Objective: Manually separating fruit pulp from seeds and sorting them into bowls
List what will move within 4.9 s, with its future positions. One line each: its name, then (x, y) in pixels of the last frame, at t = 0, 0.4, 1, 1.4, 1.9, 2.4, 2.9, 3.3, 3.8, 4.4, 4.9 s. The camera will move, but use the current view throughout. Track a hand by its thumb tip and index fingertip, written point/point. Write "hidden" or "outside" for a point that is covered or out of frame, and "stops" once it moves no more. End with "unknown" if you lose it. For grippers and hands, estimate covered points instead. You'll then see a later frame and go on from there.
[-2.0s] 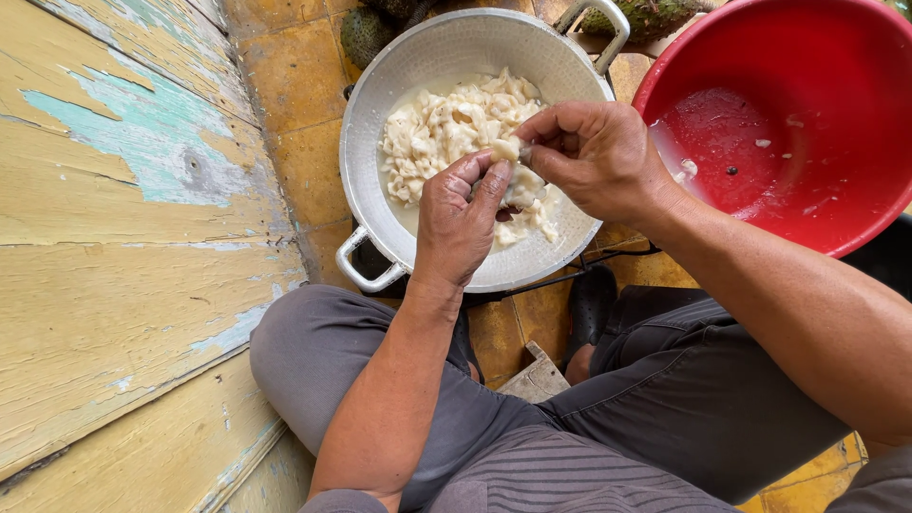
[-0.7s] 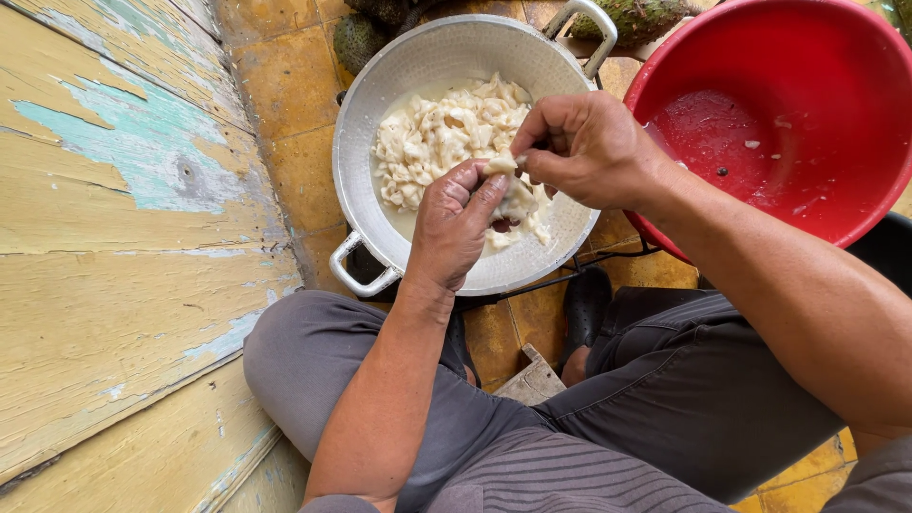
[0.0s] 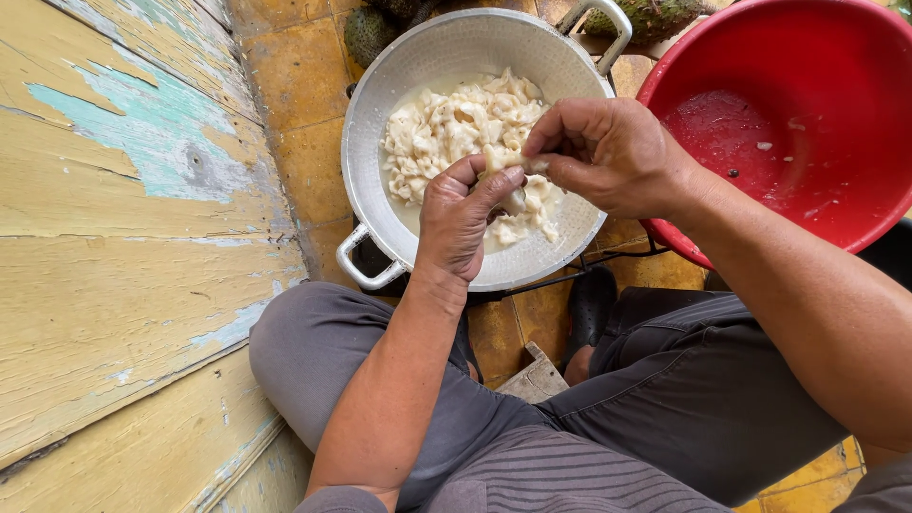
clump of white soursop pulp: (507, 178) (504, 174) (506, 174) (521, 193) (526, 200) (522, 197) (520, 201) (519, 197) (520, 194) (515, 194) (513, 193)
left hand: (509, 179)/(507, 164) (507, 175)/(505, 156) (501, 167)/(511, 158) (513, 171)/(535, 182) (519, 172)/(526, 213) (509, 175)/(521, 202) (511, 170)/(523, 196) (516, 175)/(521, 176) (517, 171)/(518, 172) (514, 173)/(509, 181) (510, 173)/(507, 177)
right hand: (542, 174)/(530, 161) (553, 172)/(535, 171) (564, 158)/(547, 157) (532, 179)/(530, 162) (537, 178)/(529, 172) (538, 170)/(528, 167) (538, 169)/(533, 154) (557, 167)/(553, 139) (542, 167)/(538, 157) (534, 178)/(527, 164) (534, 168)/(528, 159)

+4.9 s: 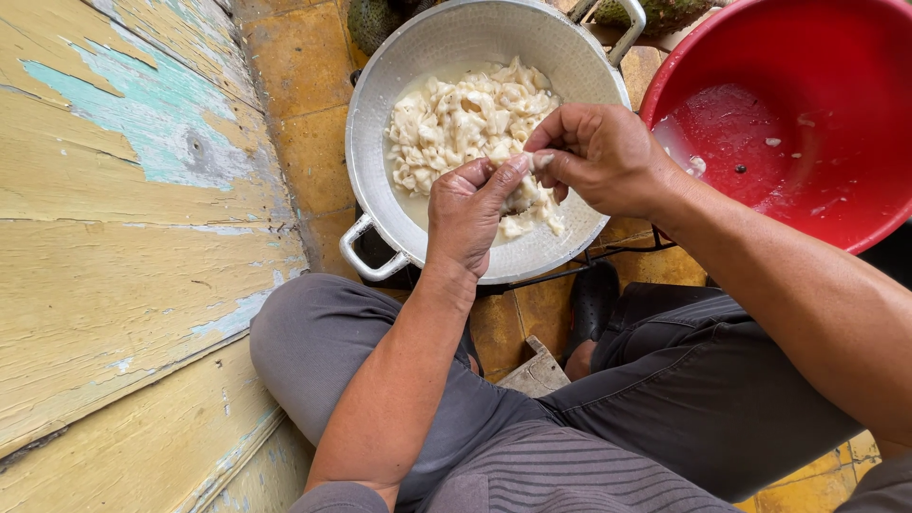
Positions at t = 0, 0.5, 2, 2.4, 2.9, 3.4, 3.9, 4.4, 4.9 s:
clump of white soursop pulp: (520, 185) (525, 180) (517, 185) (527, 175) (517, 163) (517, 160) (516, 173) (513, 158) (514, 168)
left hand: (518, 165)/(515, 169) (524, 174)/(538, 169) (516, 167)/(514, 164) (519, 178)/(527, 150) (519, 178)/(508, 146) (523, 174)/(505, 143) (515, 175)/(504, 140) (511, 171)/(484, 139) (525, 162)/(489, 143)
right hand: (543, 161)/(536, 151) (559, 144)/(547, 144) (546, 152)/(538, 147) (545, 159)/(549, 155) (570, 138)/(561, 141) (551, 156)/(548, 139) (540, 161)/(546, 162) (569, 126)/(570, 131) (538, 164)/(538, 152)

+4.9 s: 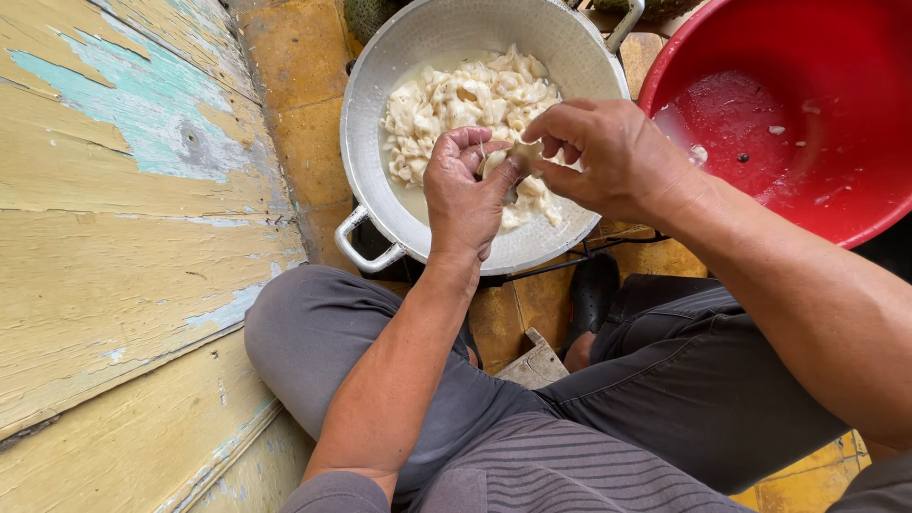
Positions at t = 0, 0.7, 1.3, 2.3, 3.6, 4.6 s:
left hand: (525, 155)/(489, 136) (520, 165)/(485, 126) (515, 164)/(473, 130) (521, 165)/(488, 139) (507, 159)/(480, 119) (505, 164)/(493, 139)
right hand: (538, 158)/(539, 145) (540, 150)/(546, 151) (556, 147)/(545, 131) (533, 152)/(548, 157) (523, 164)/(531, 157) (558, 139)/(560, 143)

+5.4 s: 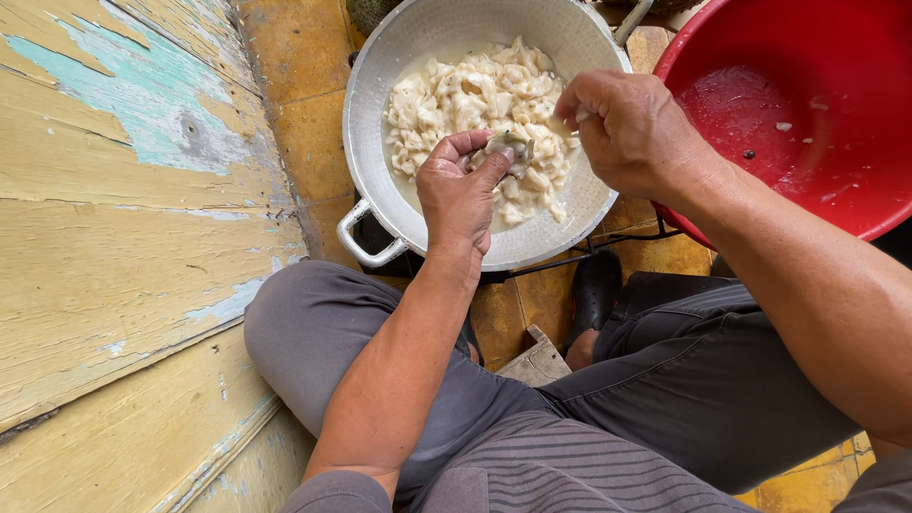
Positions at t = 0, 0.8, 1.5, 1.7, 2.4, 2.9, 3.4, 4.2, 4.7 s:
clump of white soursop pulp: (507, 148) (513, 153) (512, 154) (517, 155) (523, 155) (503, 150) (522, 156) stops
left hand: (507, 159)/(488, 138) (517, 158)/(496, 142) (521, 156)/(501, 141) (520, 160)/(503, 139) (531, 162)/(515, 137) (511, 151)/(493, 130) (521, 166)/(515, 135) stops
right hand: (593, 116)/(573, 122) (528, 149)/(535, 145) (540, 148)/(532, 148) (536, 150)/(542, 149) (542, 155)/(542, 152) (556, 149)/(553, 135) (558, 145)/(550, 145) (544, 142)/(548, 135) (548, 147)/(548, 147)

